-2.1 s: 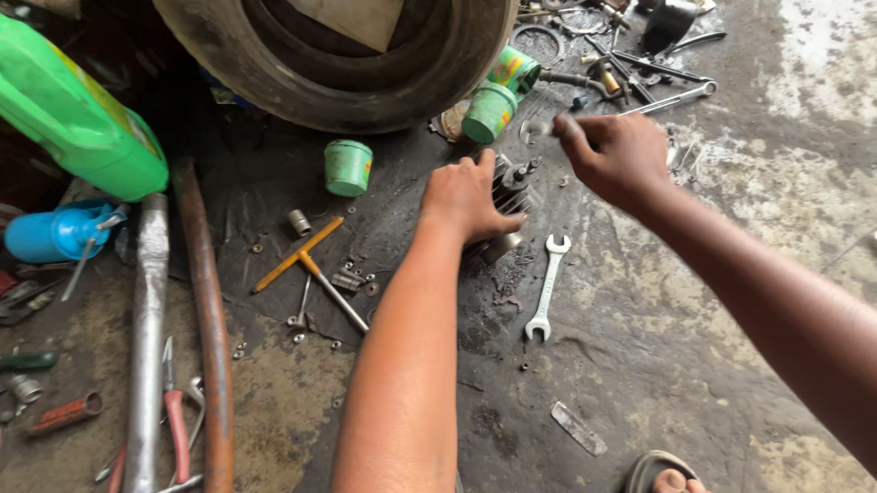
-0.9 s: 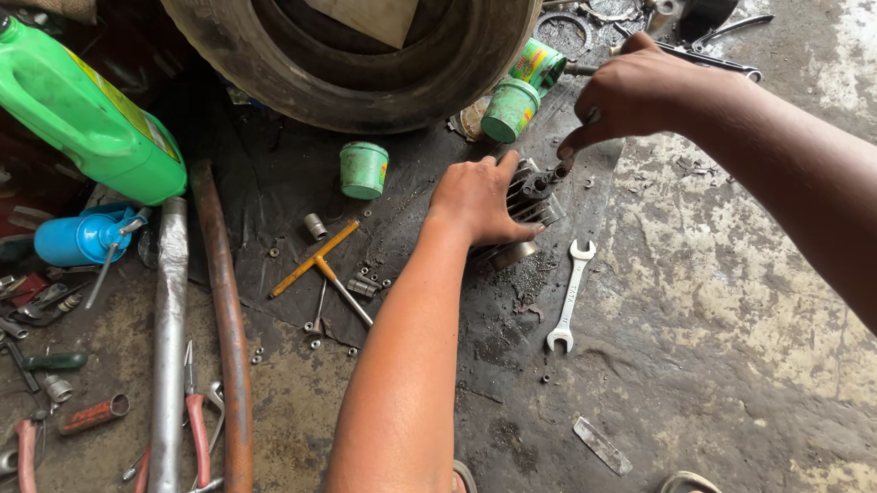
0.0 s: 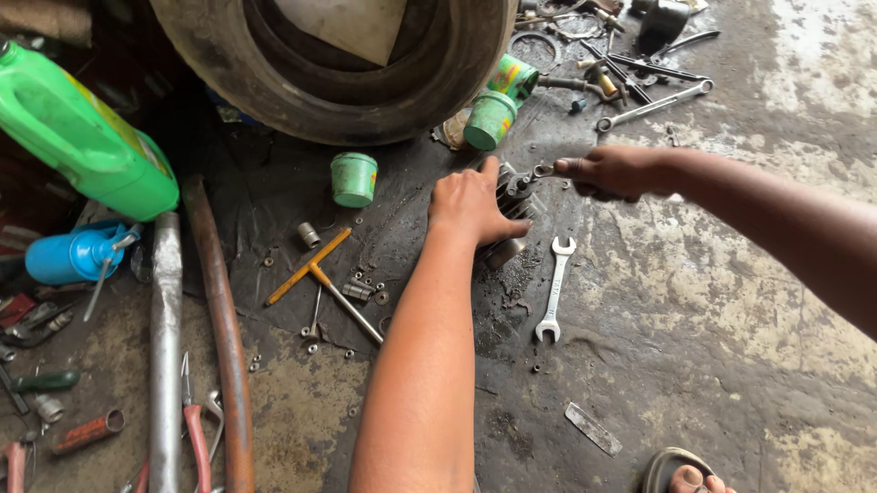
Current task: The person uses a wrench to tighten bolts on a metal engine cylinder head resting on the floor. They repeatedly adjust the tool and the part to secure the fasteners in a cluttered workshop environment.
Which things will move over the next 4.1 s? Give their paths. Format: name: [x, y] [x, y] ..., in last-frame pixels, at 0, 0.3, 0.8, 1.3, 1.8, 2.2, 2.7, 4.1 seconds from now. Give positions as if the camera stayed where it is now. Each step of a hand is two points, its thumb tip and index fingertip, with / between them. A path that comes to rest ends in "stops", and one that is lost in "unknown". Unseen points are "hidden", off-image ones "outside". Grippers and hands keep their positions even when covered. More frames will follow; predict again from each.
finned metal engine cylinder head: [504, 214] [513, 212] [507, 208] [499, 216] [502, 216] [503, 218] [517, 208] [504, 233]
long silver ring wrench: [614, 175] [553, 231] [589, 141] [606, 165] [597, 131] [601, 136] [572, 224] [602, 235]
left hand: [526, 231]/[484, 176] [527, 223]/[482, 178] [531, 223]/[477, 168] [511, 242]/[493, 177] [514, 242]/[495, 178] [516, 243]/[494, 178] [535, 223]/[487, 177] [517, 251]/[505, 159]
right hand: [559, 166]/[592, 196] [551, 175]/[542, 214] [592, 77]/[575, 128] [538, 176]/[573, 187] [547, 178]/[582, 172] [549, 179]/[589, 177] [552, 167]/[559, 210] [582, 217]/[588, 220]

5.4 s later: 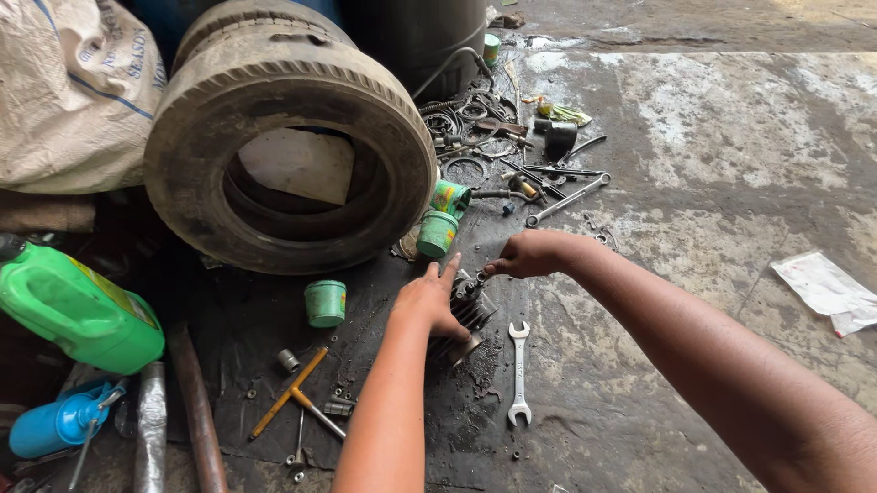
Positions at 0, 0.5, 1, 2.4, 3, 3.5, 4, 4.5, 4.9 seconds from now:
finned metal engine cylinder head: [463, 315] [464, 306] [458, 304] [452, 302] [448, 317] [444, 305] stops
long silver ring wrench: [540, 257] [516, 310] [510, 253] [471, 314] [508, 269] [526, 263] [527, 235] [488, 226] [490, 218]
left hand: [462, 341]/[453, 251] [475, 321]/[441, 260] [481, 318]/[437, 256] [445, 295]/[428, 256] [458, 338]/[443, 267] [458, 337]/[439, 246] [461, 333]/[438, 263] stops
right hand: [484, 272]/[500, 271] [489, 266]/[496, 299] [493, 222]/[493, 246] [459, 275]/[456, 286] [463, 259]/[472, 276] [475, 261]/[489, 270] [475, 269]/[503, 266] [468, 271]/[490, 261] [468, 273]/[487, 260]

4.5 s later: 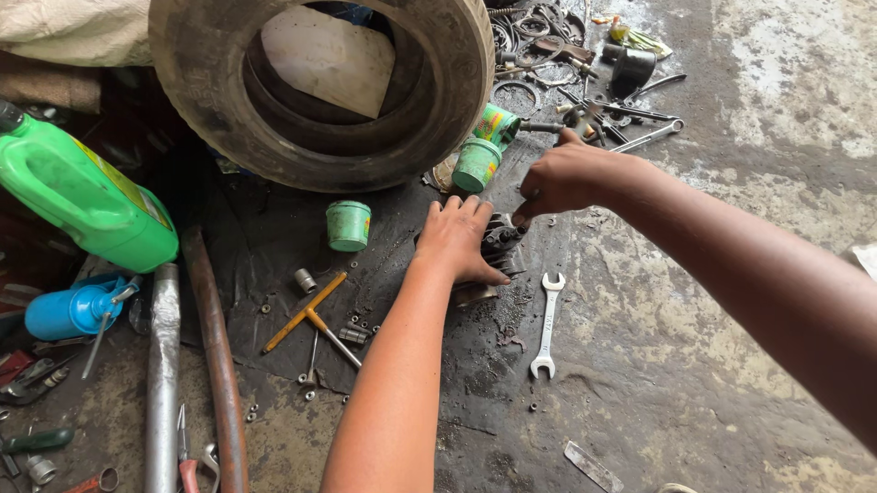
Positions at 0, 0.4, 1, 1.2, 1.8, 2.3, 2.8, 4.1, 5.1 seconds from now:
finned metal engine cylinder head: [488, 252] [489, 252] [484, 258] [481, 258] [502, 256] [488, 256] [484, 259] [491, 271] [493, 268]
long silver ring wrench: [551, 174] [553, 165] [571, 204] [587, 245] [541, 248] [592, 228] [576, 192] [574, 239] [590, 223]
left hand: [501, 287]/[487, 208] [505, 287]/[484, 210] [500, 288]/[481, 225] [499, 288]/[476, 213] [515, 260]/[472, 223] [484, 296]/[499, 212] [486, 296]/[496, 214] [512, 300]/[489, 227] [523, 288]/[481, 228]
right hand: [519, 223]/[545, 214] [518, 225]/[540, 214] [536, 225]/[547, 231] [530, 238]/[551, 261] [532, 207]/[527, 226] [521, 240]/[551, 240] [514, 242]/[555, 233] [512, 234]/[559, 252] [536, 233]/[567, 250]

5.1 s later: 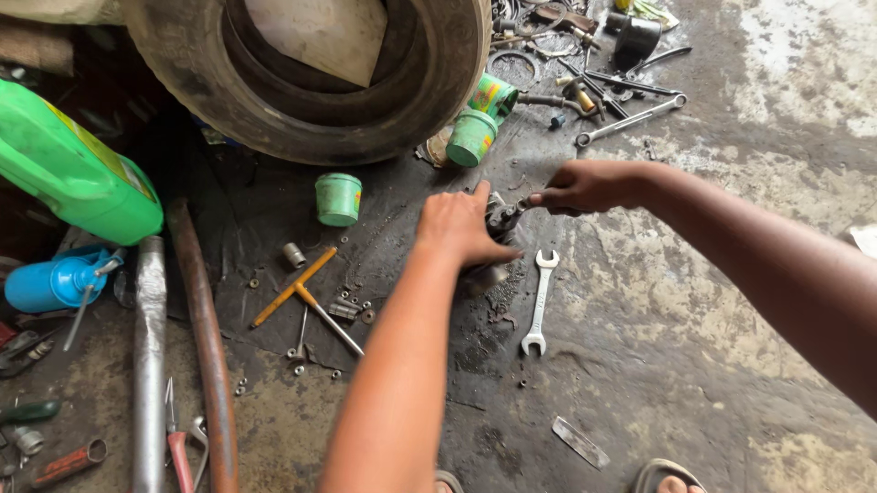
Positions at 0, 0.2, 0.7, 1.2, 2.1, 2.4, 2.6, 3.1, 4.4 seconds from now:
finned metal engine cylinder head: [489, 237] [509, 238] [513, 227] [500, 227] [497, 221] [490, 222] [494, 225] [491, 221] [502, 229]
long silver ring wrench: [589, 193] [571, 224] [574, 202] [620, 192] [524, 228] [637, 186] [618, 214] [596, 154] [597, 148]
left hand: [519, 258]/[478, 197] [525, 222]/[475, 192] [539, 249]/[484, 169] [490, 256]/[509, 176] [498, 207]/[472, 189] [486, 257]/[496, 180] [481, 254]/[507, 179] [484, 252]/[507, 177] [519, 245]/[489, 164]
right hand: [534, 203]/[565, 221] [537, 177]/[541, 213] [560, 136]/[557, 170] [546, 200]/[564, 212] [525, 177]/[523, 184] [566, 175]/[593, 207] [555, 206]/[555, 217] [523, 206]/[558, 203] [543, 125]/[564, 164]

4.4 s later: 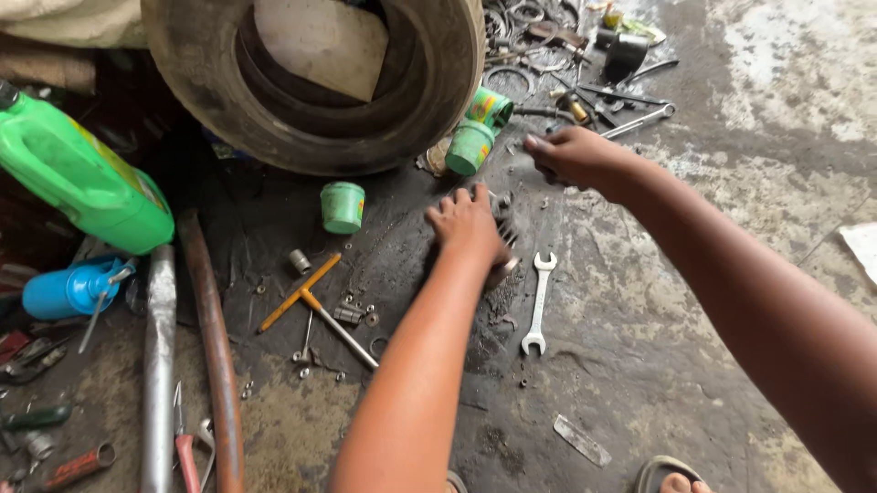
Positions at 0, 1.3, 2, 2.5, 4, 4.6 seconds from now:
finned metal engine cylinder head: [491, 240] [484, 229] [476, 226] [471, 228] [482, 225] [487, 225]
long silver ring wrench: [575, 162] [564, 224] [581, 161] [572, 187] [584, 141] [542, 122]
left hand: [507, 254]/[477, 178] [495, 255]/[461, 187] [477, 256]/[472, 185] [442, 241]/[492, 188] [492, 256]/[473, 182] [497, 258]/[475, 179]
right hand: [524, 141]/[546, 177] [515, 198]/[532, 225] [526, 139]/[531, 166] [503, 219]/[529, 218] [539, 185]/[546, 191] [521, 190]/[533, 190]

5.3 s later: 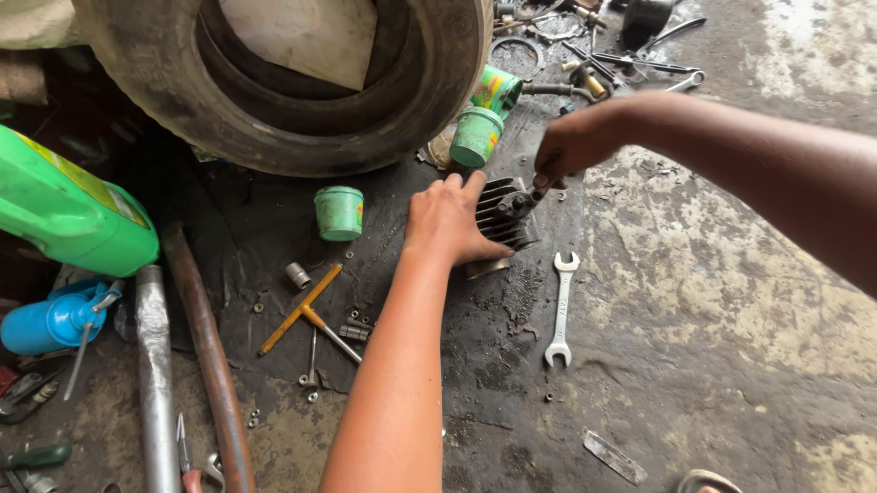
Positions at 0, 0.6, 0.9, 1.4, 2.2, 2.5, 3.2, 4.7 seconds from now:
finned metal engine cylinder head: [492, 223] [480, 217] [474, 218] [469, 216] [461, 222] [454, 227] [439, 222] [434, 247]
long silver ring wrench: [582, 144] [509, 246] [512, 241] [512, 226] [482, 246] [458, 252] [400, 203] [397, 210]
left hand: [506, 256]/[477, 181] [495, 247]/[453, 177] [437, 231]/[426, 230] [518, 244]/[525, 263] [409, 256]/[422, 247] [380, 250]/[390, 237] [281, 181]/[321, 165] [329, 161]/[366, 205]
right hand: [537, 187]/[553, 195] [514, 183]/[502, 191] [522, 176]/[510, 186] [518, 159]/[507, 180] [517, 164]/[499, 178] [514, 180]/[497, 191] [496, 195]/[489, 202] [488, 199]/[456, 196]

